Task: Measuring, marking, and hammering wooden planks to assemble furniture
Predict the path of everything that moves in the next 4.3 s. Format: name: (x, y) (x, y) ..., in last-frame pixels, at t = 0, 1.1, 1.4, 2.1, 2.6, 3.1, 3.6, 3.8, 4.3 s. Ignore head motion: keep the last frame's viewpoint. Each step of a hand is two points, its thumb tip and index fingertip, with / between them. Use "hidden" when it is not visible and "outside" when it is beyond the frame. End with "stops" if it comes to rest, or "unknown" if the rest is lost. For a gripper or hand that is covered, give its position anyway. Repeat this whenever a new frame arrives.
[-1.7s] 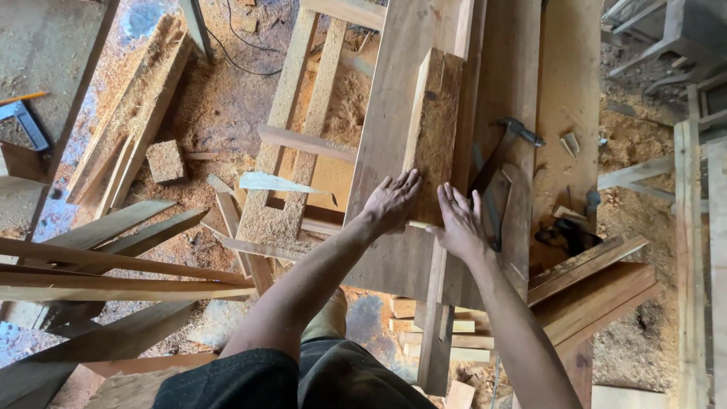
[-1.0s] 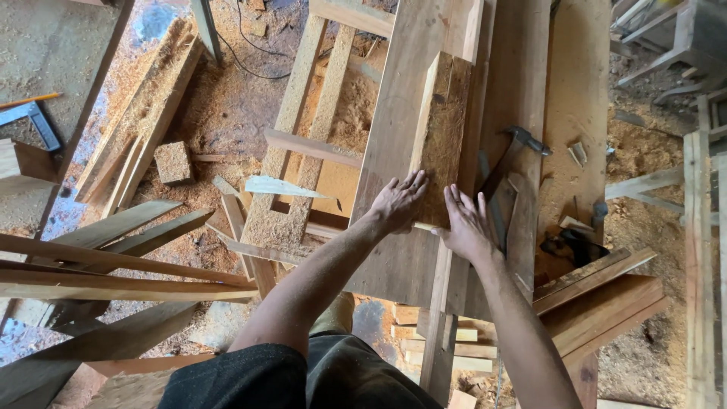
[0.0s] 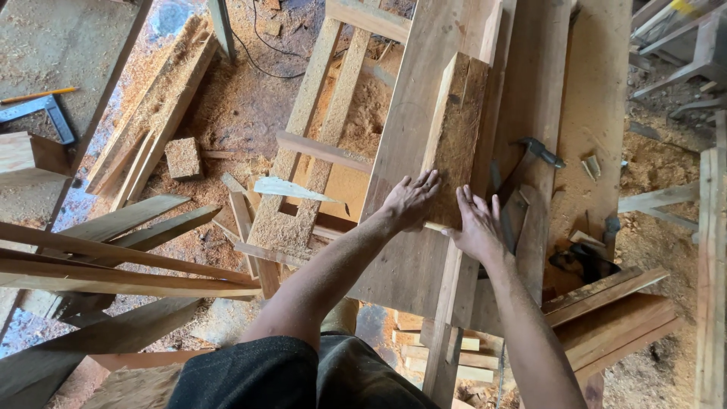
thick wooden beam: (457, 140) (459, 124) (459, 121) (458, 115) (460, 108) (463, 101) (469, 96) stops
left hand: (420, 224)/(440, 180) (432, 195)/(444, 164) (426, 203)/(437, 177) (427, 198)/(433, 181) (429, 190)/(434, 176) (433, 182)/(439, 162) (421, 170)/(439, 152) stops
right hand: (444, 233)/(459, 189) (447, 214)/(462, 172) (449, 211)/(464, 169) (455, 203)/(464, 175) (458, 196)/(465, 168) (461, 186)/(466, 158) (461, 182)/(469, 154) (461, 181)/(470, 155) (521, 190)/(554, 182)

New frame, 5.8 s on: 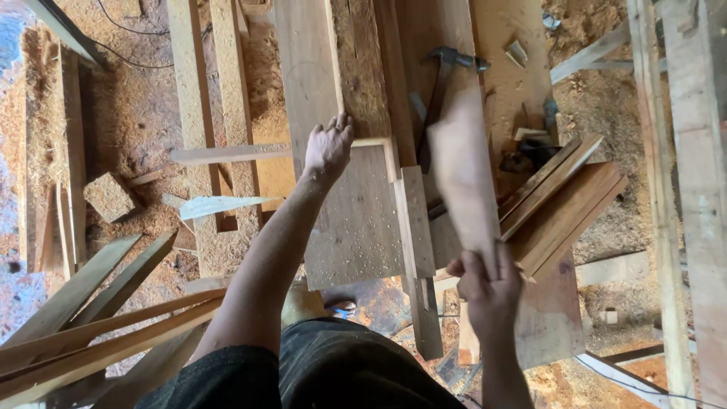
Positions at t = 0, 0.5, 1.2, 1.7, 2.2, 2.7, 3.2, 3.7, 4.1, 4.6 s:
thick wooden beam: (359, 59) (354, 50) (352, 44) (348, 42) (347, 38) (346, 29) (344, 25) (346, 22) (346, 18) (343, 8)
flat wooden push stick: (463, 176) (404, 162) (401, 145) (397, 140) (394, 135) (393, 124) (391, 116) (390, 106) (390, 100) (388, 89)
left hand: (341, 147)/(350, 116) (343, 141)/(352, 121) (342, 141)/(352, 119) (344, 137)/(353, 114) (343, 130)/(351, 110) (344, 122)/(352, 103) (345, 114)/(352, 99) (344, 107)/(352, 91) (344, 101)/(352, 86) (345, 96)/(350, 81)
right hand: (466, 256)/(468, 248) (417, 202)/(416, 177) (420, 170)/(416, 149) (417, 164)/(414, 145) (416, 156)/(414, 139) (414, 146)/(410, 129) (415, 137)/(411, 121) (416, 124)/(411, 109) (414, 117)/(411, 102) (415, 105)/(410, 92)

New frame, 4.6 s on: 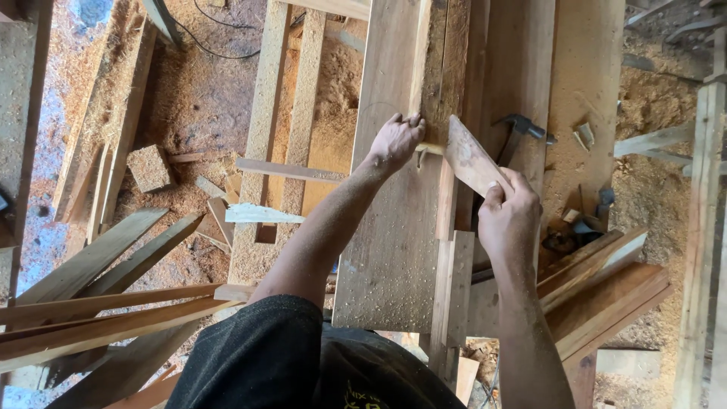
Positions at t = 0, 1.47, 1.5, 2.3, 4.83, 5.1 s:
thick wooden beam: (440, 64) (464, 10) outside outside stops
flat wooden push stick: (475, 159) (480, 93) (480, 84) (582, 107) hidden (525, 267)
wooden offcut strip: hidden (441, 12) (443, 1) outside outside outside
left hand: (414, 140)/(422, 127) (419, 101)/(427, 96) (419, 102)/(427, 97) (383, 58)/(359, 18) outside (23, 282)/(3, 285)
right hand: (500, 183)/(497, 168) (506, 99)/(504, 88) (506, 90)/(503, 80) (569, 153)/(596, 138) unknown

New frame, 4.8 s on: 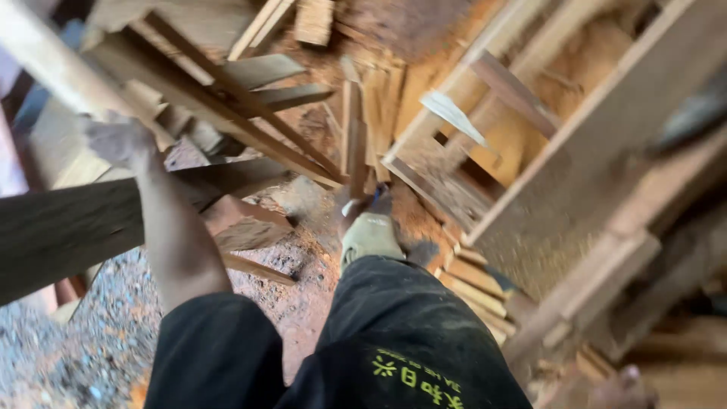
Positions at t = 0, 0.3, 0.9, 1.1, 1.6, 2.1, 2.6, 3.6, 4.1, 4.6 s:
thick wooden beam: outside outside outside outside outside outside outside (565, 371) outside (525, 293)
wooden offcut strip: (55, 66) (185, 130) hidden hidden hidden hidden hidden hidden hidden hidden
left hand: (98, 104)/(84, 120) (340, 43)/(334, 35) (539, 53)/(521, 57) (545, 46)/(519, 51) (539, 56)/(519, 56) (544, 49)/(527, 39) outside (553, 339)/(589, 356) (537, 345)/(543, 347) (562, 314)/(539, 306)

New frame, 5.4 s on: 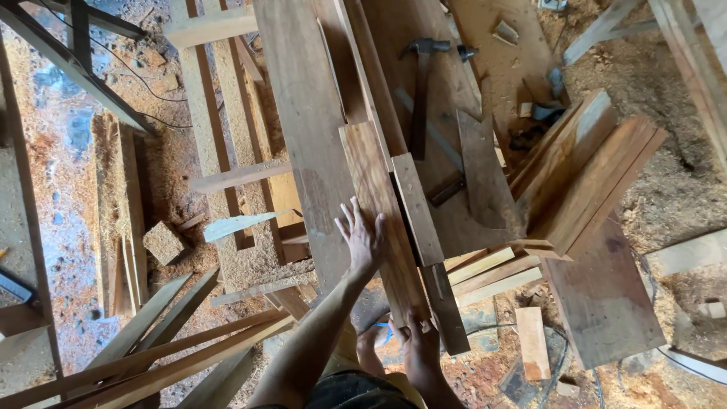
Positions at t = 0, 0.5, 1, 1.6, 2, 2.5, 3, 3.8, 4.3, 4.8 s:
thick wooden beam: (384, 225) (382, 214) (379, 204) (377, 193) (373, 192) (371, 184) (365, 168) (361, 149) (360, 140) (363, 133)
left hand: (382, 214)/(354, 199) (379, 202)/(351, 189) (377, 194)/(349, 181) (373, 181)/(346, 170) (372, 179)/(344, 168) (369, 171)/(342, 160) (366, 162)/(338, 153) (365, 143)/(329, 137) (376, 159)/(342, 150) (377, 151)/(343, 144)
right hand: (412, 309)/(407, 304) (408, 297)/(408, 291) (400, 282)/(395, 287) (394, 273)/(394, 284) (389, 267)/(391, 277) (388, 259)/(387, 285) (387, 251)/(385, 273) (383, 228)/(382, 253) (400, 228)/(382, 233) (390, 211)/(395, 237)

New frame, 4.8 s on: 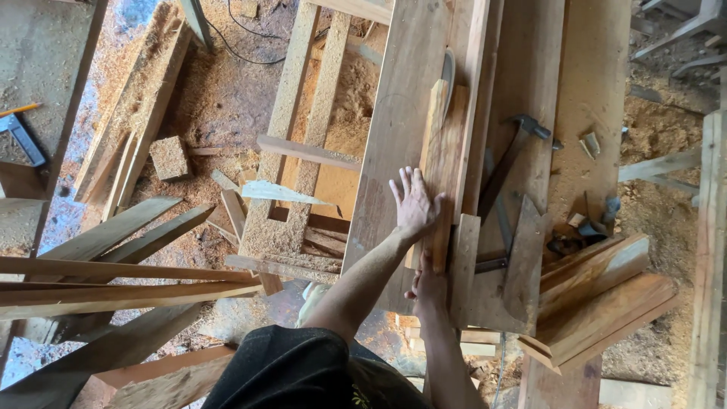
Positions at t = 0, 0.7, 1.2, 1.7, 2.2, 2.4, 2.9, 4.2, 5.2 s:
thick wooden beam: (440, 170) (438, 157) (438, 153) (443, 155) (443, 159) (444, 162) (442, 159) (441, 148) (441, 139)
flat wooden push stick: (525, 257) (525, 257) (525, 257) (522, 258) (457, 305) (448, 291) (449, 278) (453, 264) (453, 253)
left hand: (447, 195)/(417, 171) (450, 182)/(410, 152) (416, 253)/(434, 213) (412, 251)/(436, 214) (413, 251)/(429, 215) (412, 253)/(428, 221) (418, 258)/(423, 240) (417, 243)/(421, 233) (417, 234)/(421, 220)
right hand: (425, 250)/(417, 275) (427, 229)/(419, 255) (427, 240)/(417, 248) (506, 297)/(531, 276) (466, 375)/(465, 358) (456, 345)/(462, 323) (464, 314)/(463, 290) (467, 302)/(466, 279) (470, 284)/(469, 263)

